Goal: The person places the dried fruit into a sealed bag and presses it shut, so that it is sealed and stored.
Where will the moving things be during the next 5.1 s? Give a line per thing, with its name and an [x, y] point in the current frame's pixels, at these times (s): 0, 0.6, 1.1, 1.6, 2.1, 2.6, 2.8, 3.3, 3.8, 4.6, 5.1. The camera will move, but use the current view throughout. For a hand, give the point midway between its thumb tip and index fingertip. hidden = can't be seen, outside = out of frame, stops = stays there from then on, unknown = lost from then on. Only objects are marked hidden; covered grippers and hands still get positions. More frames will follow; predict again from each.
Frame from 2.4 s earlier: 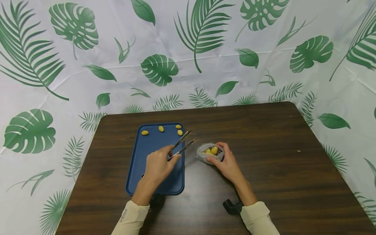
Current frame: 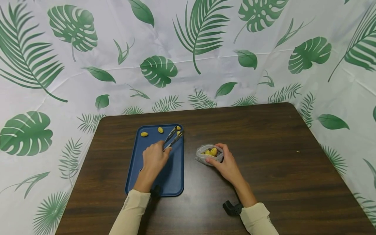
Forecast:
yellow dried fruit: [179, 133] [179, 133] [179, 134] [177, 134] [175, 133] [173, 131] [173, 129] [172, 128] [175, 128] [181, 131] [187, 133]

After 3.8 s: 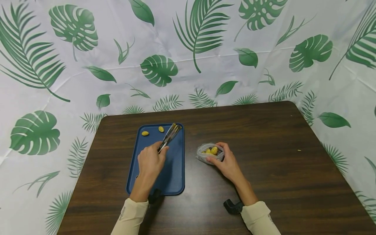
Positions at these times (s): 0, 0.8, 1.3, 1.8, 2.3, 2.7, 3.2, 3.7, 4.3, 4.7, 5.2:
metal tongs: [163, 146] [167, 147] [172, 147] [175, 149] [178, 151] [182, 151] [185, 152] [188, 153] [182, 150] [178, 150] [173, 149]
yellow dried fruit: [176, 127] [181, 130] [188, 132] [192, 135] [196, 138] [200, 139] [204, 142] [208, 150] stops
left hand: [168, 146] [173, 147] [177, 148] [179, 150] [183, 152] [186, 152] [190, 153] [193, 154] [186, 152] [182, 151] [177, 151]

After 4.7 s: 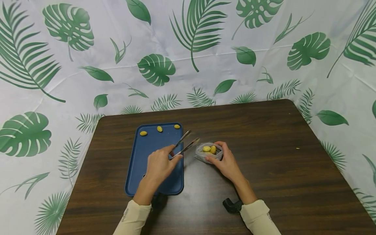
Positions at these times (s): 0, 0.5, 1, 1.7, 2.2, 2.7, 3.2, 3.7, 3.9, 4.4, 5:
metal tongs: [177, 149] [171, 149] [169, 147] [167, 142] [166, 139] stops
left hand: [180, 151] [176, 151] [173, 149] [172, 145] [170, 141] stops

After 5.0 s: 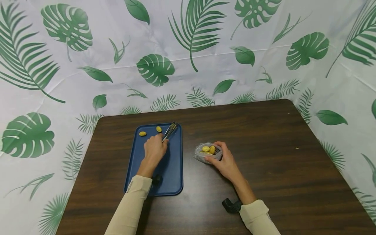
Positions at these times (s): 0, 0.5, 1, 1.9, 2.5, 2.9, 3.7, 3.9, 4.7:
metal tongs: [165, 136] [162, 138] [160, 140] [157, 143] [155, 145] [155, 146] [162, 146] [165, 146] [176, 148]
yellow dried fruit: [174, 126] [172, 126] [170, 126] [167, 127] [166, 128] [167, 129] [175, 129] [179, 129] [190, 134]
left hand: [168, 140] [166, 142] [164, 142] [161, 144] [159, 146] [160, 147] [167, 146] [170, 147] [180, 150]

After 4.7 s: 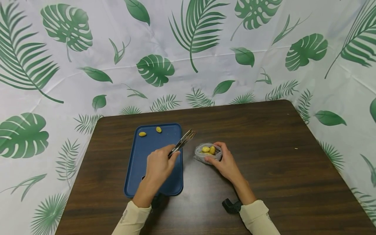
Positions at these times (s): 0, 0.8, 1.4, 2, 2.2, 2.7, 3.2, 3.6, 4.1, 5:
metal tongs: [176, 149] [188, 153] [193, 154] [188, 152] [185, 152] [178, 150] [171, 150] [165, 148] [161, 148] [154, 145]
yellow dried fruit: [190, 134] [203, 140] [210, 141] [216, 153] stops
left hand: [180, 151] [192, 154] [198, 155] [192, 155] [189, 153] [182, 152] [176, 153] [169, 150] [165, 149] [158, 148]

